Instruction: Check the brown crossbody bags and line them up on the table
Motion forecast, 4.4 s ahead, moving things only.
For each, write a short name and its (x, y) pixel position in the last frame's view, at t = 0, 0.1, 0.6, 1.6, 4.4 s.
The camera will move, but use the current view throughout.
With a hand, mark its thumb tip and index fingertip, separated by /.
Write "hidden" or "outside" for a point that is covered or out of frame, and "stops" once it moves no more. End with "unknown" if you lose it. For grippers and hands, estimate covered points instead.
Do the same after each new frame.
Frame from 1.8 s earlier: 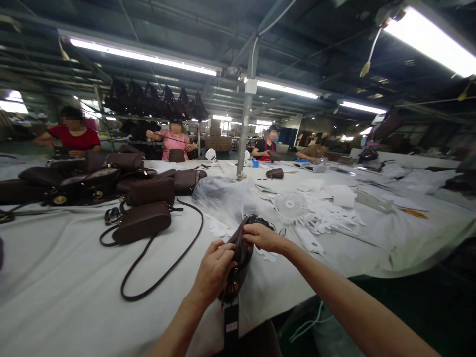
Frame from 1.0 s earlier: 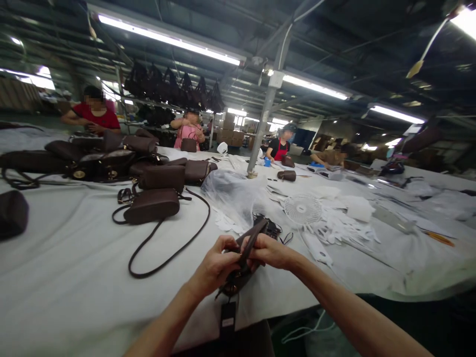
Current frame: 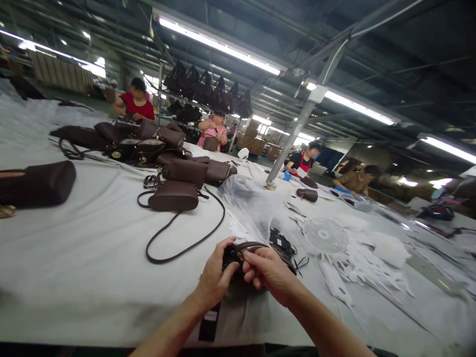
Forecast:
brown crossbody bag: (249, 266) (248, 269) (246, 270) (241, 264) (189, 176)
brown crossbody bag: (174, 196) (174, 196) (174, 196) (174, 196) (215, 226)
left hand: (233, 264)/(235, 243) (232, 260)/(235, 243) (235, 267)/(240, 250) (231, 261)/(233, 257) (203, 247)/(208, 228)
right hand: (239, 250)/(242, 262) (235, 250)/(237, 263) (239, 256)/(244, 267) (233, 255)/(244, 267) (227, 268)/(245, 248)

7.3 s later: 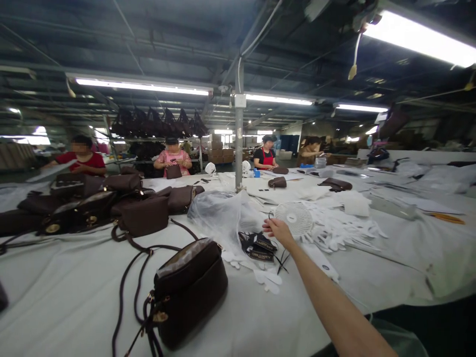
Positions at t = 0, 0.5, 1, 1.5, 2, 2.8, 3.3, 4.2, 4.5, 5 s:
brown crossbody bag: (190, 293) (191, 294) (189, 299) (178, 302) (170, 305) (161, 308) (163, 307) (152, 316) (150, 314) (153, 312)
black hang tag: (266, 241) outside outside outside (179, 351) (167, 342) (174, 332) hidden hidden hidden
right hand: (267, 223)/(261, 226) (204, 328)/(213, 342) unknown

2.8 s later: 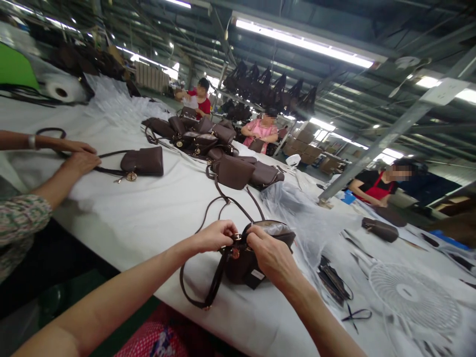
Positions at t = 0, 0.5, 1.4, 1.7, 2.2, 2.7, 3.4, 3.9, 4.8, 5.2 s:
black hang tag: (254, 277) (258, 274) hidden hidden hidden (251, 253) (246, 245) (249, 245) (246, 249) (245, 254)
left hand: (232, 245)/(237, 237) (221, 262)/(230, 246) (214, 227)/(217, 230) (218, 226)/(219, 229) (212, 215)/(214, 219) (209, 218)/(212, 219) (227, 232)/(235, 225) (231, 228)/(235, 225) (234, 231)/(237, 227) (236, 226)/(237, 230)
right hand: (255, 242)/(249, 245) (252, 239)/(249, 244) (233, 259)/(228, 254) (240, 255)/(233, 255) (228, 271)/(225, 282) (243, 220)/(243, 226) (242, 211)/(240, 216) (244, 215)/(243, 219) (241, 217)/(242, 223) (242, 220)/(237, 216)

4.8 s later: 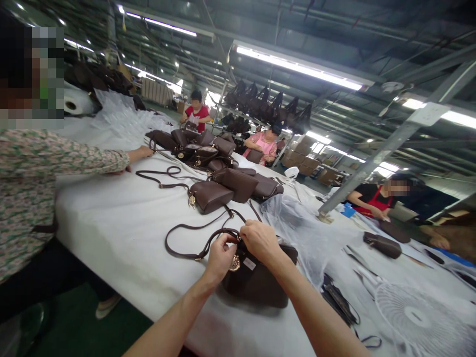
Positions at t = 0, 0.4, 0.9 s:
black hang tag: (248, 268) (247, 273) (229, 278)
left hand: (235, 247)/(239, 243) (237, 242)/(239, 247) (230, 233)/(231, 238)
right hand: (243, 233)/(244, 238) (243, 236)/(239, 232) (237, 236)/(233, 238)

